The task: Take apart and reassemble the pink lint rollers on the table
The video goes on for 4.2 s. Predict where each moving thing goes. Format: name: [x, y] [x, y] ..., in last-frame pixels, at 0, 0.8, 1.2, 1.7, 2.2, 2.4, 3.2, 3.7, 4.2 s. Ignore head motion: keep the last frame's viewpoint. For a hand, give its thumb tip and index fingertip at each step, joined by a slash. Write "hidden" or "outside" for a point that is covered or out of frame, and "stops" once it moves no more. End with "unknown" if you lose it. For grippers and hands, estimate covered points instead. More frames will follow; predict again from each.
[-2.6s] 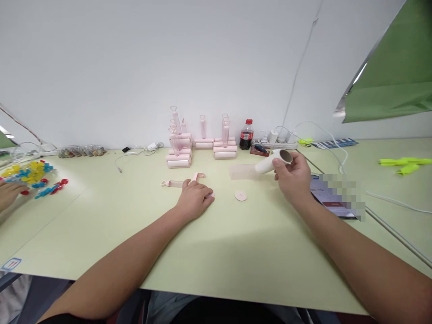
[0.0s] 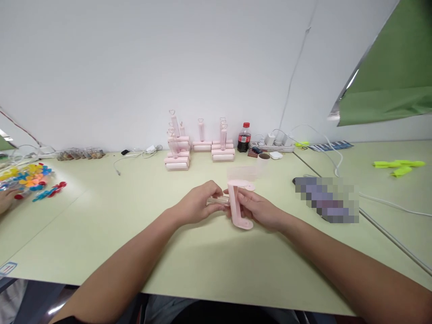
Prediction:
pink roller frame: [236, 206] [234, 216] [227, 217] [232, 203] [232, 182] [240, 177] [244, 185] [244, 183] [245, 181]
clear roller handle: [217, 202] [217, 212] [219, 206] [220, 199] [213, 181] [221, 176] [228, 180] [227, 181] [234, 192]
left hand: [224, 206]/[220, 199] [231, 223]/[225, 215] [223, 213]/[218, 213] [226, 209]/[219, 210] [216, 189]/[213, 191] [224, 182]/[221, 185] [228, 186]/[223, 188] [230, 187]/[228, 181] [233, 198]/[228, 197]
right hand: [235, 193]/[225, 195] [232, 221]/[232, 230] [229, 214]/[224, 221] [240, 203]/[232, 203] [228, 216]/[231, 195] [227, 210]/[230, 189] [223, 234]/[224, 200] [231, 212]/[234, 194] [239, 206]/[241, 200]

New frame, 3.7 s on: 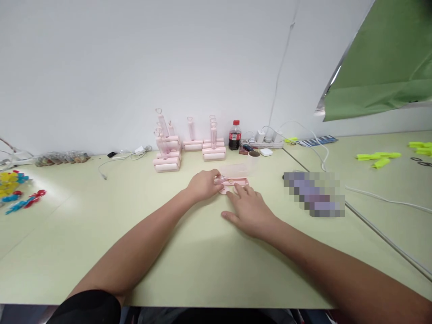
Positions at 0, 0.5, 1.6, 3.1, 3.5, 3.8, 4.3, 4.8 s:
clear roller handle: [219, 180] [226, 191] [223, 188] [217, 174] [208, 188] [205, 193] stops
pink hanging loop plug: hidden hidden hidden [224, 194] [225, 199] [225, 202] [262, 166] [255, 173]
left hand: [222, 186]/[219, 180] [225, 197]/[220, 196] [225, 194]/[220, 192] [225, 161]/[224, 173] [217, 187]/[218, 197] [213, 187]/[217, 202] [207, 185]/[210, 200] [213, 187]/[213, 198]
right hand: [223, 211]/[226, 193] [231, 205]/[233, 199] [229, 204]/[233, 192] [220, 201]/[219, 191] [221, 200]/[226, 212] [224, 202]/[229, 216] [257, 169]/[266, 179] [256, 176]/[258, 183]

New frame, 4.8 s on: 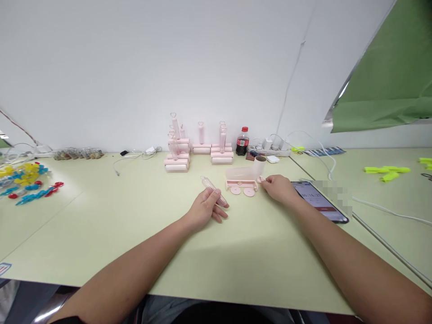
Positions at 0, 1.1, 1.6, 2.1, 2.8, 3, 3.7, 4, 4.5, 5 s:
clear roller handle: [214, 191] [265, 178] stops
translucent roller cover: [202, 150] [202, 150] [202, 150] [202, 150] [202, 150] [202, 148] [271, 176] [234, 179] [217, 159] [214, 175]
pink roller frame: [202, 146] [202, 146] [202, 146] [202, 146] [202, 146] [202, 143] [269, 168] [227, 169] [181, 161] [186, 163]
clear roller handle with loop: [201, 133] [201, 133] [201, 133] [201, 133] [201, 133] [203, 132] [235, 161] [214, 178] [174, 169] [177, 183]
left hand: [222, 188]/[221, 199] [240, 173]/[240, 169] [241, 173]/[239, 168] [225, 160]/[223, 158] [200, 129]/[200, 126] [199, 128]/[201, 127] [203, 148]/[200, 148] [206, 186]/[209, 178] [181, 170]/[181, 169] [190, 172]/[187, 171]
right hand: [262, 181]/[263, 188] [261, 176]/[265, 180] [257, 178]/[262, 177] [261, 174]/[267, 169] [267, 169]/[269, 166] [268, 168]/[269, 166] [251, 187]/[252, 174] [230, 192]/[235, 177] [222, 169]/[221, 152] [216, 181]/[214, 172]

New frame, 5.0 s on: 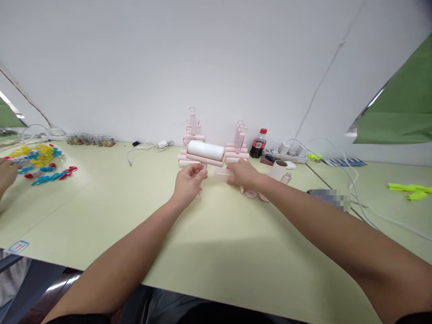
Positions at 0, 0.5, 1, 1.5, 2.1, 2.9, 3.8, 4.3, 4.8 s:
white lint roll: [206, 150] [244, 172] [242, 210] [244, 213] [245, 212] [228, 198] [227, 191] [231, 190] [234, 189]
pink roller frame: [205, 160] [243, 182] [254, 197] [260, 211] [278, 214] [259, 227] [272, 234] stops
clear roller handle with loop: [201, 180] [243, 213] [279, 234] [301, 247] hidden hidden hidden hidden [273, 227]
pink round end cap: hidden hidden hidden hidden [245, 208] [225, 183] [210, 182] [212, 183] [213, 187]
pink round end cap: hidden hidden hidden hidden hidden hidden [248, 201] [253, 198] [256, 193]
left hand: [208, 170]/[203, 169] [247, 197]/[238, 200] [258, 217]/[250, 202] [256, 226]/[248, 212] [254, 225]/[251, 209] [236, 194]/[232, 191] [227, 188]/[216, 181] [230, 195]/[216, 179] [231, 196]/[214, 183]
right hand: [228, 182]/[227, 171] [254, 171]/[254, 181] [246, 197]/[240, 196] [252, 220]/[252, 210] [259, 219]/[263, 216] [247, 199]/[239, 201] [243, 203]/[234, 192] [247, 201]/[239, 189] [252, 195]/[246, 183]

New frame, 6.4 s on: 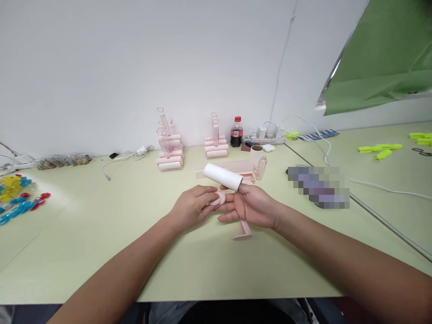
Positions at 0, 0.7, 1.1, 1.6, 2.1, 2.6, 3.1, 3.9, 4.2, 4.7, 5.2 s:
white lint roll: [223, 176] [233, 167] [232, 169] [210, 182] [186, 166] stops
pink roller frame: [244, 227] [244, 227] [244, 227] [244, 227] [244, 227] [244, 227] [252, 241] [223, 199] [219, 202] [215, 207] [199, 170]
clear roller handle with loop: [254, 214] [254, 214] [254, 214] [254, 214] [254, 214] [254, 214] [282, 238] [235, 198] [234, 197] [233, 204] [215, 217]
pink round end cap: [219, 198] [212, 193] [213, 196] [213, 196] [213, 196] [217, 195] hidden hidden hidden hidden [211, 189]
left hand: [215, 204]/[221, 200] [212, 196]/[212, 198] [205, 195]/[205, 196] [196, 172]/[193, 168] [189, 163]/[180, 154] [216, 208]/[220, 203] [217, 203]/[219, 194] [215, 204]/[219, 198] [215, 192]/[221, 197] [225, 204]/[222, 205] [199, 175]/[197, 174]
right hand: [228, 183]/[218, 187] [236, 175]/[227, 176] [236, 176]/[229, 178] [225, 195]/[218, 192] [226, 204]/[221, 204] [257, 209]/[248, 205] [268, 247]/[262, 226] [239, 204]/[243, 199] [233, 205]/[235, 201] [228, 211]/[226, 206] [216, 225]/[217, 221]

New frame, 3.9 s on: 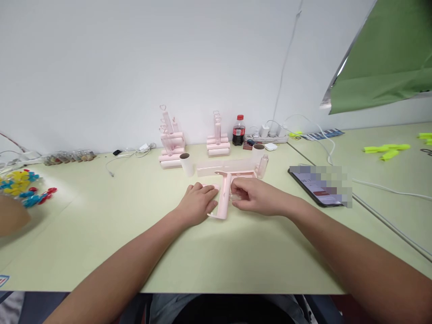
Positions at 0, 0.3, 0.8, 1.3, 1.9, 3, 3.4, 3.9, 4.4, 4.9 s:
pink roller frame: [223, 196] [220, 199] [216, 204] [200, 168] [215, 177] [215, 180] [211, 179] stops
clear roller handle with loop: [236, 196] [234, 195] [232, 201] [216, 213] [200, 209] [203, 204] [208, 205] [209, 197] [208, 196] [208, 188]
left hand: [215, 202]/[220, 196] [216, 190]/[222, 195] [226, 201]/[223, 202] [200, 172]/[198, 172] [208, 176]/[205, 178] [205, 180]/[208, 180] [211, 189]/[204, 196] [201, 184]/[198, 185] [199, 187]/[199, 186] [214, 193]/[211, 195]
right hand: [239, 202]/[244, 197] [234, 203]/[236, 198] [228, 208]/[227, 203] [217, 222]/[217, 218] [199, 214]/[201, 205] [200, 207]/[202, 200] [203, 208]/[200, 201] [208, 199]/[212, 203] [207, 201]/[211, 204] [206, 198]/[207, 188]

